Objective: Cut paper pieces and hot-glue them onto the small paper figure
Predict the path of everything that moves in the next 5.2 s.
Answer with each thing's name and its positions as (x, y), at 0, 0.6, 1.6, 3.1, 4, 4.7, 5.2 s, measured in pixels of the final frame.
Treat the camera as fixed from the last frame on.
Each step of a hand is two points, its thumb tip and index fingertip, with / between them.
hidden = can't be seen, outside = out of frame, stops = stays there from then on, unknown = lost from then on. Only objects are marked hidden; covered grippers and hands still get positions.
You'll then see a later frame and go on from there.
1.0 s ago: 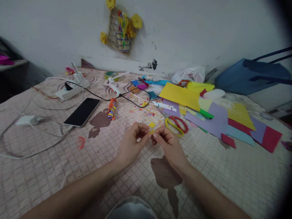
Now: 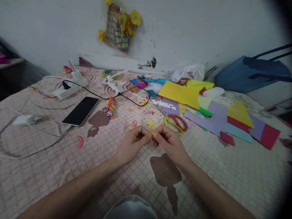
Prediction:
left hand: (152, 136)/(150, 140) (150, 133)/(147, 137) (148, 135)/(146, 139) (150, 133)/(147, 137) (152, 135)/(150, 135) (150, 134)/(146, 131) (151, 136)/(147, 129)
right hand: (154, 133)/(155, 138) (149, 136)/(151, 140) (150, 135)/(150, 139) (153, 133)/(153, 130) (153, 134)/(154, 134) (154, 134)/(155, 130) (153, 134)/(153, 136)

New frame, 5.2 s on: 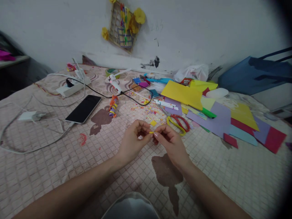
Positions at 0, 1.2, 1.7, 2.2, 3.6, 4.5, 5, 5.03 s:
small yellow paper piece: (152, 133) (152, 132) (153, 132) (152, 133) (154, 133) (154, 134) (137, 120) (137, 120)
left hand: (154, 135)/(149, 129) (155, 134)/(153, 137) (155, 135)/(154, 137) (155, 135)/(154, 138) (154, 134)/(153, 137) (153, 132)/(151, 138) (135, 117)/(133, 121) (134, 118)/(133, 121)
right hand: (155, 133)/(156, 135) (156, 132)/(157, 135) (157, 133)/(157, 136) (158, 131)/(157, 136) (157, 133)/(157, 137) (157, 131)/(156, 140) (157, 127)/(156, 125) (156, 127)/(155, 125)

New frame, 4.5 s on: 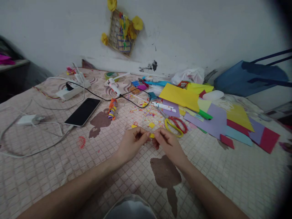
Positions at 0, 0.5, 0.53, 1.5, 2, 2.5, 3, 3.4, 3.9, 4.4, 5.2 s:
small yellow paper piece: (152, 136) (135, 122) (135, 122) (132, 121) stops
small yellow paper piece: (152, 125) (152, 125) (151, 125) (151, 124) (148, 132) (154, 138) (153, 139) (152, 137) (152, 139) (153, 135) (152, 135)
left hand: (152, 134)/(150, 140) (133, 120)/(132, 123) (133, 120)/(132, 123) (140, 127)/(142, 125) (149, 136)/(151, 132) (153, 141)/(157, 138) (153, 140)/(155, 139) (147, 136)/(153, 138) (149, 138)/(153, 138) (153, 138)/(150, 137) (153, 137)/(149, 132)
right hand: (155, 133)/(154, 141) (155, 129)/(154, 127) (154, 129)/(154, 127) (155, 126)/(152, 126) (155, 135)/(152, 133) (157, 133)/(158, 138) (156, 135)/(158, 139) (156, 134)/(157, 140) (156, 136)/(156, 140) (155, 137)/(155, 140) (154, 138)/(154, 142)

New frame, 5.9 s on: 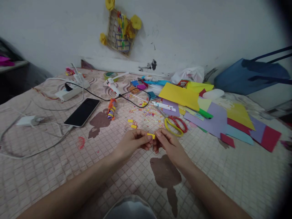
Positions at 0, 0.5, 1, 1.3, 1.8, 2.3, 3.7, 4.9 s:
small yellow paper piece: (151, 136) (152, 137) (152, 138) (152, 138) (165, 160) (157, 147) hidden (151, 143)
scissors with yellow and red handles: (172, 123) (172, 123) (172, 123) (172, 123) (170, 120) (186, 119) (163, 137) (164, 134)
left hand: (154, 137)/(152, 141) (153, 136)/(151, 142) (153, 139)/(148, 145) (153, 138)/(150, 145) (163, 159)/(160, 165) (159, 145)/(154, 152) (156, 144)/(152, 149) (156, 145)/(151, 149)
right hand: (156, 133)/(154, 142) (153, 136)/(156, 143) (152, 138)/(154, 145) (160, 131)/(160, 136) (175, 124)/(174, 117) (175, 122)/(175, 126) (153, 145)/(159, 142) (153, 142)/(157, 139)

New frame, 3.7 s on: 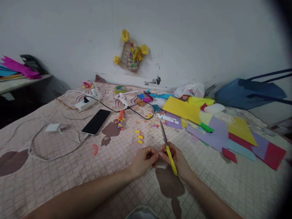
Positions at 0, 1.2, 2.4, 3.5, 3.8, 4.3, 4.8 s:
small yellow paper piece: hidden (157, 154) (160, 143) (160, 144) (160, 145) (162, 145) (167, 143)
scissors with yellow and red handles: (168, 149) (168, 147) (173, 135) (174, 137) (173, 138) (175, 137) (182, 135)
left hand: (162, 155)/(158, 160) (162, 156)/(157, 160) (161, 143)/(158, 147) (161, 144)/(158, 148) (161, 144)/(157, 148) (159, 145)/(156, 148) (153, 143)/(160, 138)
right hand: (159, 156)/(164, 153) (159, 153)/(162, 150) (163, 140)/(164, 137) (163, 143)/(165, 141) (163, 145)/(165, 141) (165, 143)/(167, 140) (171, 140)/(172, 138)

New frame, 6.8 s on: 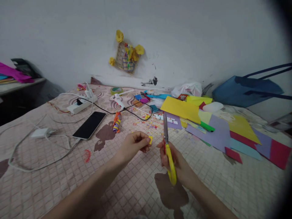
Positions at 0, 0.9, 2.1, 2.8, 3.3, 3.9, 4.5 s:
small yellow paper piece: (150, 140) (144, 130) (143, 132) stops
scissors with yellow and red handles: (167, 147) (158, 156) stops
left hand: (153, 139)/(150, 143) (144, 129)/(143, 132) (144, 131)/(143, 134) (144, 131)/(142, 133) (143, 130)/(142, 133) stops
right hand: (159, 156)/(160, 150) (152, 163)/(152, 166) (151, 165)/(155, 168) stops

